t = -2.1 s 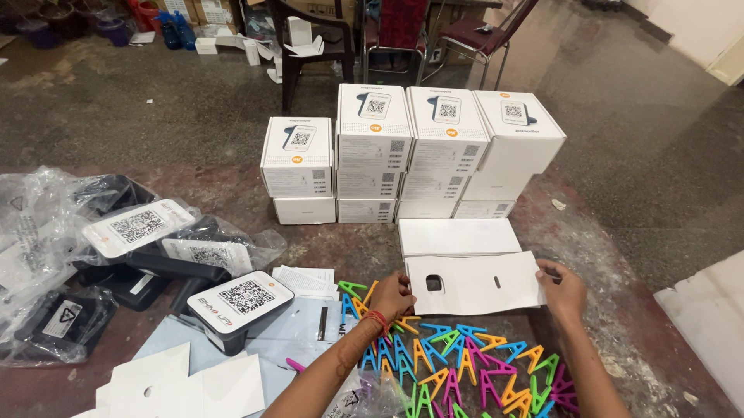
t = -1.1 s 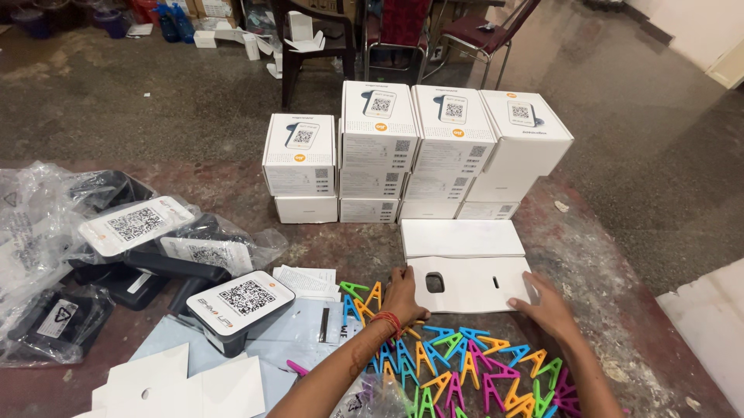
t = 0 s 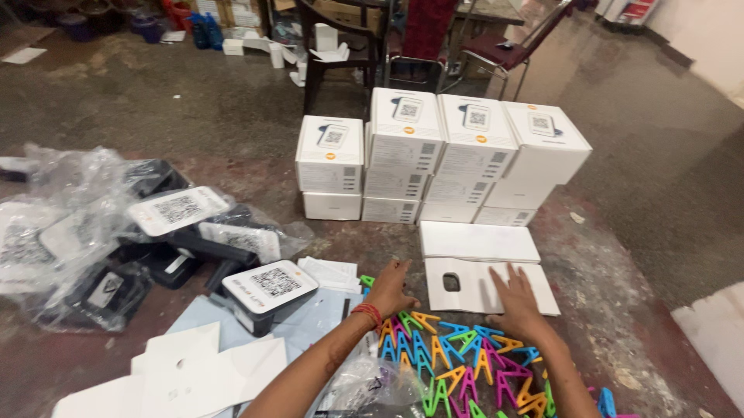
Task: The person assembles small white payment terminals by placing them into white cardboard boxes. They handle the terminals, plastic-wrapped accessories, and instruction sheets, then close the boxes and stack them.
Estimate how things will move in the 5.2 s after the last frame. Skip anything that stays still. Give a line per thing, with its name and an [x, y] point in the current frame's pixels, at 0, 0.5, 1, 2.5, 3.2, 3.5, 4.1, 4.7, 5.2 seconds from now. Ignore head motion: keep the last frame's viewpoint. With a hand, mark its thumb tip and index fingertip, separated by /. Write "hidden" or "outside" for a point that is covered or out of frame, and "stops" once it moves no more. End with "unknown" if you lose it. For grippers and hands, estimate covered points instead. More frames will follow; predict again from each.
white T-shaped cardboard insert: [203, 377] [203, 377] [194, 376] [339, 251] [503, 271] [607, 273] [495, 326] [473, 316] [599, 290]
white T-shaped cardboard insert: hidden [145, 399] [139, 393] [330, 260] [510, 275] [607, 276] [501, 325] [452, 303] [457, 326]
left hand: [418, 306]/[410, 262] [263, 297]/[258, 268] outside/[224, 335] [286, 229]/[304, 227] [423, 264]/[417, 270] [440, 283]/[410, 271] [485, 307]/[471, 295] [435, 288]/[429, 291] [425, 292]/[428, 300]
right hand: [489, 322]/[490, 268] [322, 353]/[313, 292] [258, 398]/[236, 329] [399, 316]/[395, 288] [550, 291]/[546, 301] [660, 261]/[653, 259] [526, 290]/[525, 281] [518, 324]/[516, 319] [639, 294]/[637, 293]

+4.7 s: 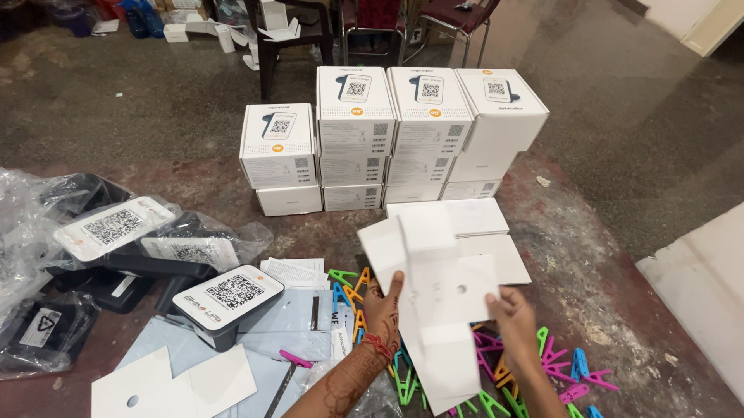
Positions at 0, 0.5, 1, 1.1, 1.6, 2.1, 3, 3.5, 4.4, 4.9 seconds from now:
white T-shaped cardboard insert: [444, 296] [569, 254] [542, 248] [539, 248] [537, 246] [540, 249] hidden hidden hidden hidden
white T-shaped cardboard insert: [413, 290] [421, 310] [427, 308] [430, 309] [433, 303] [427, 287] [543, 245] [539, 248] [516, 267] [516, 267]
left hand: [401, 273]/[397, 275] [393, 278]/[398, 285] [409, 287]/[414, 292] [410, 288]/[416, 292] [406, 293]/[406, 286] [399, 291]/[394, 276] [397, 293]/[402, 286] [401, 295]/[406, 288] [211, 406]/[198, 355] outside/[191, 355]
right hand: [489, 299]/[487, 294] [607, 254]/[606, 254] [568, 246]/[579, 241] [565, 246]/[575, 241] [538, 253]/[554, 238] [455, 312]/[459, 311] [556, 264]/[580, 264] [539, 266]/[550, 253] [329, 306]/[327, 276] [279, 335]/[276, 303]

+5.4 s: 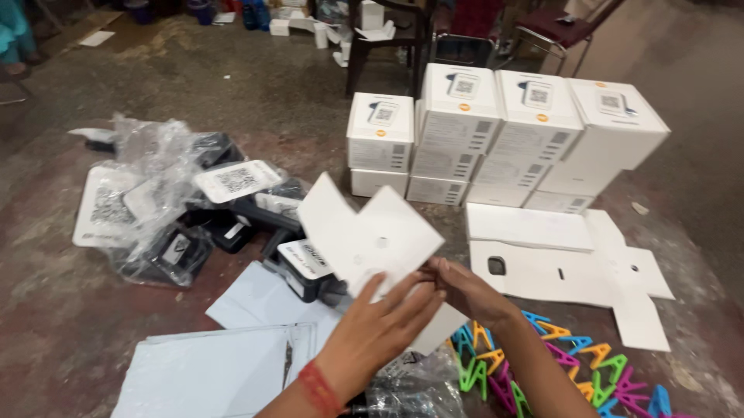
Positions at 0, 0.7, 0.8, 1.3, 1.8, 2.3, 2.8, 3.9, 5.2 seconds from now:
white T-shaped cardboard insert: [372, 250] [638, 269] [659, 279] [634, 271] [618, 269] [619, 265] [625, 270] stops
white QR payment terminal: [307, 258] [307, 258] [307, 258] [307, 258] [307, 258] [307, 258] [307, 258] [366, 274] [438, 230]
left hand: [409, 323]/[440, 288] [481, 290]/[504, 266] [460, 288]/[475, 262] [450, 287]/[454, 273] [453, 287]/[454, 275] [448, 291]/[456, 276] [401, 276]/[411, 249] [347, 267]/[339, 238] [409, 260]/[398, 241]
right hand: [443, 260]/[417, 269] [656, 290]/[662, 280] [676, 298]/[687, 291] [649, 282]/[659, 284] [622, 281]/[660, 294] [600, 276]/[647, 272] [428, 275]/[435, 246] [389, 298]/[400, 253] [448, 243]/[465, 219]

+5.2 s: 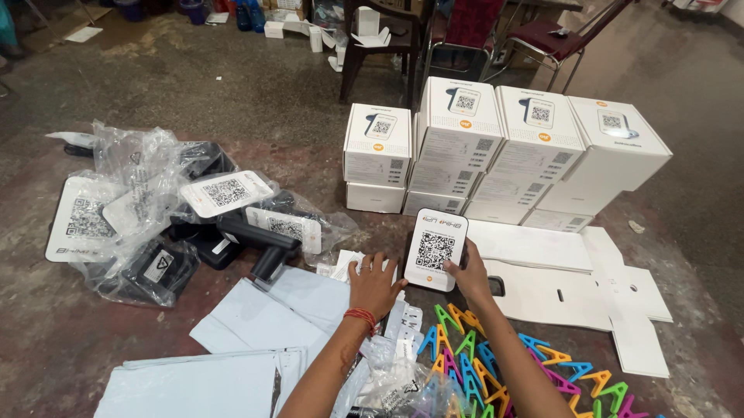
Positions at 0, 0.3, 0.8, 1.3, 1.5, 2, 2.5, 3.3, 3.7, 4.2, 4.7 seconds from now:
white QR payment terminal: [435, 250] [438, 242] [441, 239] [440, 239] [440, 239] [413, 249] [387, 147] [385, 116] [383, 120] [382, 117] [379, 113]
left hand: [405, 281]/[394, 260] [409, 274]/[394, 261] [406, 273]/[395, 260] [405, 274]/[395, 259] [405, 274]/[395, 259] [397, 266]/[385, 252] [370, 156]/[360, 136] [371, 124]/[368, 111] [367, 125]/[366, 112] [368, 127]/[356, 108] [383, 97]/[366, 41]
right hand: [445, 263]/[463, 238] [448, 255]/[465, 231] [450, 252]/[467, 228] [449, 252]/[466, 228] [450, 253]/[468, 228] [426, 267]/[441, 230] [405, 175]/[428, 128] [406, 144]/[404, 111] [405, 142]/[405, 120] [402, 132]/[411, 90] [389, 120]/[391, 100]

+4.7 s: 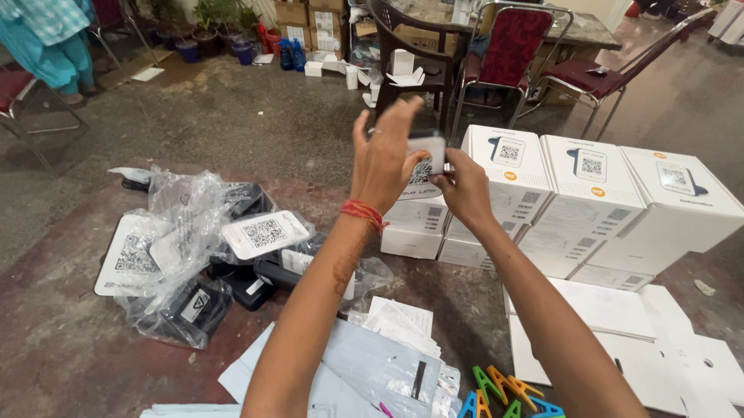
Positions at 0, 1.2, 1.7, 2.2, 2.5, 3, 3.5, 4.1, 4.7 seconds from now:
white QR payment terminal: [421, 170] [422, 157] [425, 154] stops
plastic-wrapped QR payment terminal: [300, 264] [300, 264] [300, 264] [300, 264] [300, 264] [300, 264] [307, 259] [390, 295] [433, 349]
left hand: [426, 154]/[413, 102] [398, 211]/[385, 166] [383, 212]/[386, 175] [379, 212]/[385, 175] [377, 214]/[384, 176] [376, 214]/[382, 175] [343, 297]/[340, 264] [365, 277]/[360, 276] [375, 306]/[381, 310]
right hand: [429, 174]/[433, 154] [443, 204]/[461, 154] [444, 197]/[441, 155] [441, 203]/[436, 190] [443, 212]/[441, 199] [448, 219]/[445, 202] [392, 311]/[398, 280] [403, 337]/[428, 287] [478, 356]/[482, 338]

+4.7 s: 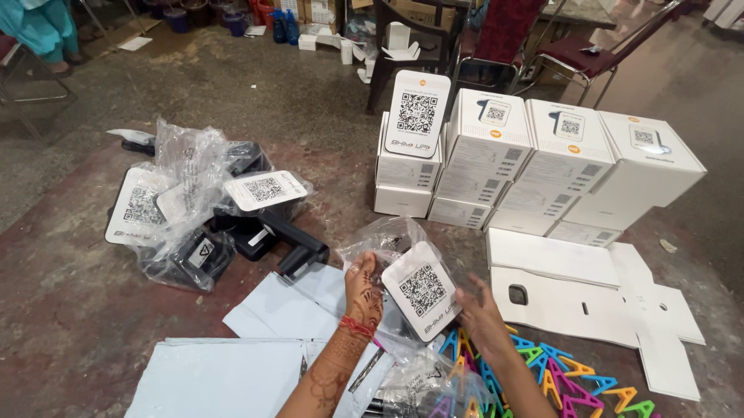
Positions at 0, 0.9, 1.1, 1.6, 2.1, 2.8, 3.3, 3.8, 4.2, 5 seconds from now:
plastic-wrapped QR payment terminal: [421, 290] [458, 269] [452, 272] [415, 269] [355, 204] [345, 188] [342, 183] [334, 183] stops
white QR payment terminal: [265, 189] [265, 189] [265, 189] [265, 189] [265, 189] [265, 189] [265, 189] [264, 191] [268, 189] [225, 227]
black-backed payment terminal: [296, 240] [296, 240] [296, 240] [296, 240] [296, 240] [296, 240] [296, 240] [294, 245] [323, 257] [337, 251]
left hand: [369, 251]/[374, 255] [432, 305]/[441, 280] [438, 258]/[435, 227] [404, 254]/[401, 239] [360, 204]/[358, 186] [339, 195]/[327, 172] [331, 187]/[318, 156] [296, 224]/[281, 176] [272, 192]/[281, 176] [228, 239]/[240, 209]
right hand: [461, 293]/[465, 280] [477, 287]/[469, 278] [466, 297]/[462, 280] [431, 290]/[436, 270] [371, 209]/[380, 182] [367, 211]/[369, 187] [362, 227]/[359, 210] [296, 255]/[306, 236] [353, 255]/[348, 241] [368, 247]/[323, 246]

